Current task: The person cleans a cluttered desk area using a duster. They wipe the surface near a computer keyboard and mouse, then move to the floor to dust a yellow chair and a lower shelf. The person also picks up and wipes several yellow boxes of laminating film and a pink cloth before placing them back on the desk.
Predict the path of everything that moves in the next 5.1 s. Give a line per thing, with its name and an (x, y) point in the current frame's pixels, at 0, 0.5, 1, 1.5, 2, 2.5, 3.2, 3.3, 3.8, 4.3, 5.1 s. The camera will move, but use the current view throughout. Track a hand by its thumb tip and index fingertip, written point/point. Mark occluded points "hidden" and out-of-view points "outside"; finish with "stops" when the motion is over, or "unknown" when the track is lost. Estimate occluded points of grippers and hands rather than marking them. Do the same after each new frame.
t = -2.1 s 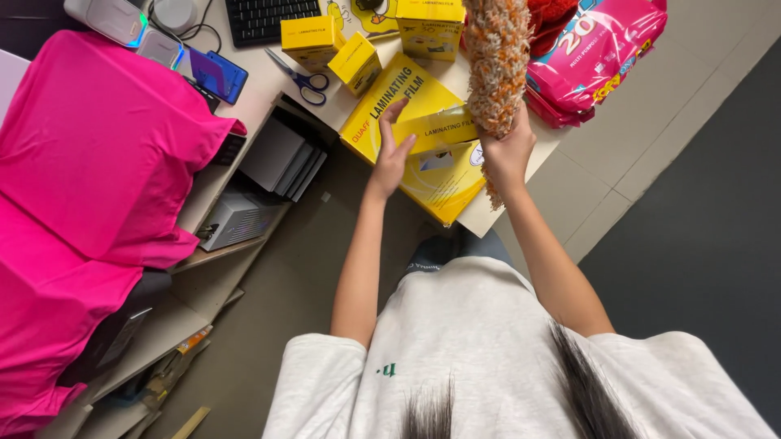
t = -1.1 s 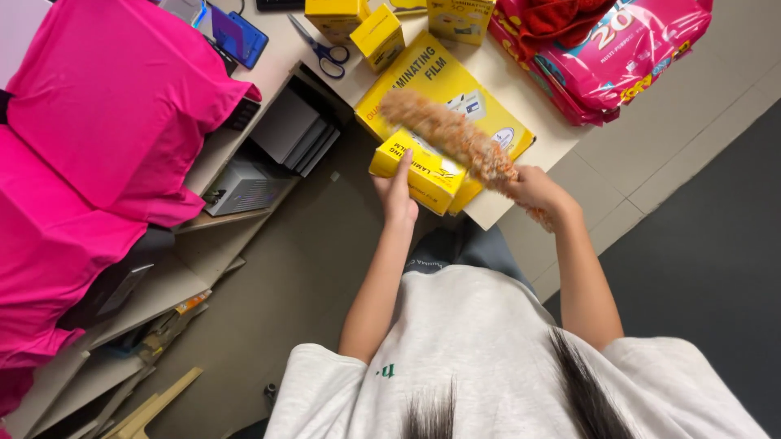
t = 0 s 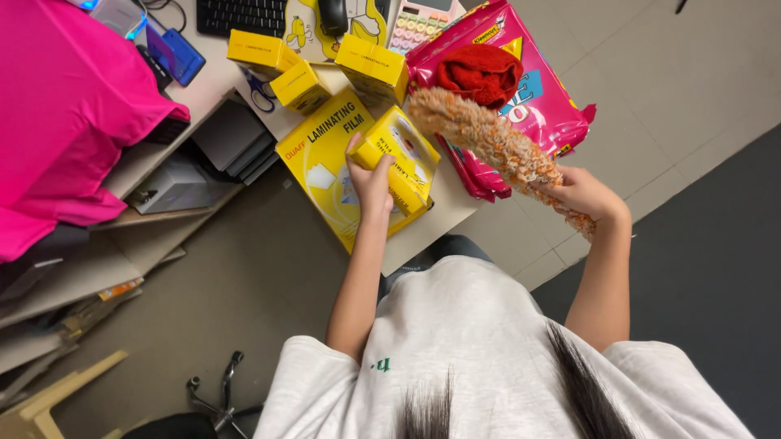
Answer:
orange and white fluffy duster: (498, 146) (548, 81) (540, 86) (485, 83) (386, 102) (473, 94) (455, 83) (444, 85) (333, 144) (334, 148) (317, 129)
medium yellow laminating film box: (398, 159) (414, 130) (433, 116) (405, 128) (352, 139) (401, 130) (407, 141) (401, 144) stops
large yellow laminating film box: (342, 168) (342, 168) (342, 168) (342, 168) (342, 168) (342, 168) (342, 168) (342, 168) (359, 176) (347, 182) (337, 206)
left hand: (392, 157)/(360, 134) (417, 107)/(381, 96) (437, 107)/(389, 85) (412, 118)/(378, 95) (397, 138)/(375, 106) (439, 140)/(415, 98) (420, 176)/(411, 152) (412, 172)/(407, 156) (316, 176)/(310, 173) (317, 186)/(316, 182) (311, 228)/(295, 212)
right hand: (535, 188)/(533, 186) (548, 130)/(546, 124) (541, 133)/(540, 128) (492, 147)/(492, 136) (393, 180)/(418, 140) (451, 160)/(482, 121) (454, 151)/(472, 120) (441, 163)/(453, 133) (372, 171)/(362, 145) (371, 187)/(364, 159) (358, 177)/(355, 152)

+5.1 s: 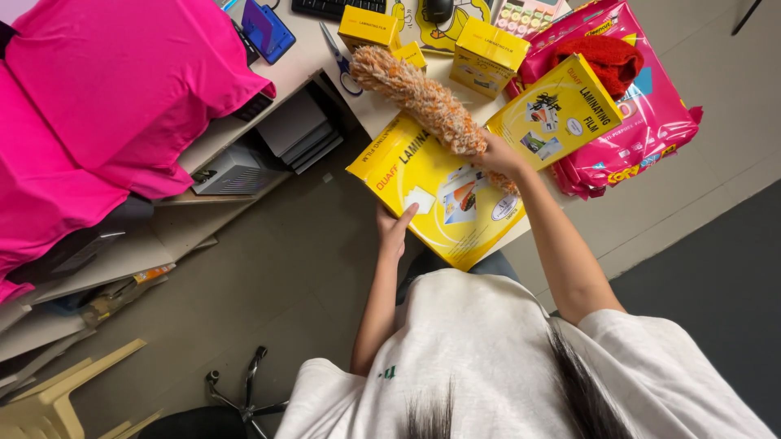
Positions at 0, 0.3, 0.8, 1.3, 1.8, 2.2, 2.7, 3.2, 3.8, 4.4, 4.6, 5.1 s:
orange and white fluffy duster: (427, 106) (547, 81) (674, 127) (705, 137) (622, 105) (576, 115) (634, 119) (623, 107) (525, 120) (450, 181) (484, 193) (616, 173)
large yellow laminating film box: (442, 185) (458, 162) (476, 168) (488, 187) (494, 206) (492, 208) (497, 205) (493, 196) (476, 176) (477, 169) (474, 165) (473, 173)
left hand: (417, 206)/(397, 189) (425, 200)/(403, 168) (424, 177)/(406, 151) (440, 219)/(424, 212) (460, 249)/(437, 244) (455, 224)/(437, 208) (449, 210)/(438, 206) (511, 217)/(484, 179) (487, 145)/(467, 130) (409, 84)/(463, 91) (437, 112)/(461, 99) (484, 169)/(468, 121)
right hand: (465, 158)/(461, 132) (509, 154)/(522, 123) (565, 159)/(582, 145) (590, 171)/(609, 151) (566, 180)/(578, 142) (562, 183)/(566, 138) (592, 170)/(586, 152) (571, 173)/(576, 156) (546, 200)/(567, 159) (492, 209)/(483, 192) (525, 197)/(513, 187) (558, 216)/(560, 205)

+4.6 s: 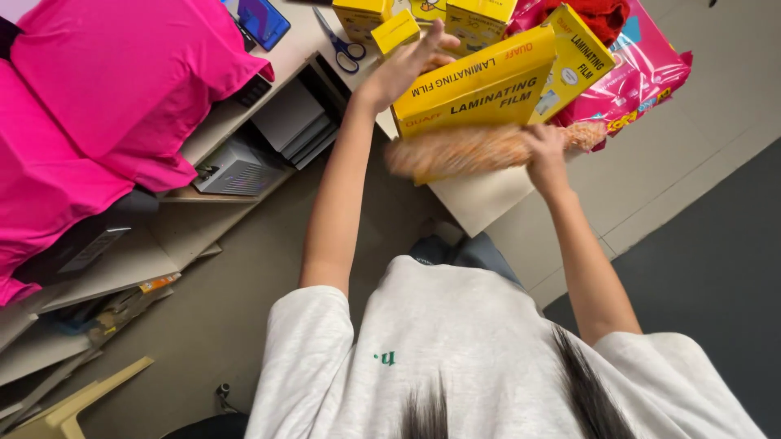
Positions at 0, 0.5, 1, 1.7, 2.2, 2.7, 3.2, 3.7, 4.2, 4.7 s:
orange and white fluffy duster: (482, 150) (611, 114) (572, 89) (435, 159) (528, 104) (628, 41) (629, 31) stops
large yellow laminating film box: (471, 100) (471, 116) (487, 141) (501, 198) (497, 175) (495, 140) (487, 127) (484, 108) (476, 104) (487, 108)
left hand: (430, 33)/(452, 40) (481, 109)/(461, 60) (504, 157)/(490, 118) (508, 216)/(512, 176) (519, 187)/(507, 150) (528, 148)/(523, 108) (521, 137)/(511, 93) (456, 134)/(434, 85) (434, 136)/(403, 107) (434, 128)/(426, 94)
right hand: (523, 148)/(511, 139) (557, 165)/(559, 153) (592, 150)/(582, 142) (465, 133)/(457, 132) (561, 119)/(540, 103) (592, 87)/(615, 66) (592, 67)/(605, 34) (523, 91)/(522, 67) (529, 85)/(546, 66) (542, 121)/(555, 110)

